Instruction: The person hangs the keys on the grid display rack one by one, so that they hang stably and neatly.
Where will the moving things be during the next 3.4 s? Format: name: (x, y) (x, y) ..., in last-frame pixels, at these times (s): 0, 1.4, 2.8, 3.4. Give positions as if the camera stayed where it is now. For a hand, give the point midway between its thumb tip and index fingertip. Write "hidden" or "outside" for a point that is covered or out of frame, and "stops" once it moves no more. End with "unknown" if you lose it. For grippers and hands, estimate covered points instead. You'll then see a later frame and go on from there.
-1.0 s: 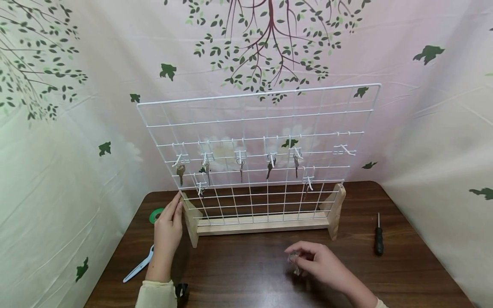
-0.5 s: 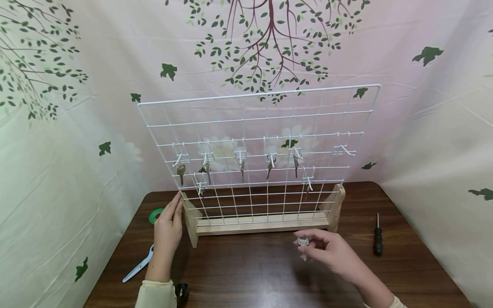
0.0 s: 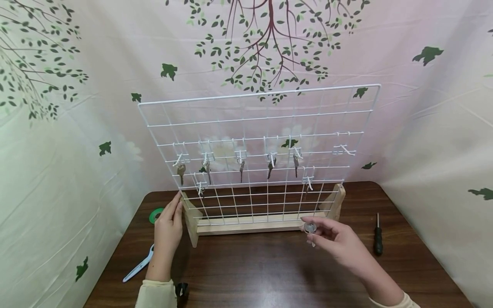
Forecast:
silver key with ring: (310, 233) (337, 193) (343, 171) (339, 161)
right hand: (309, 230) (345, 186) (351, 163) unknown

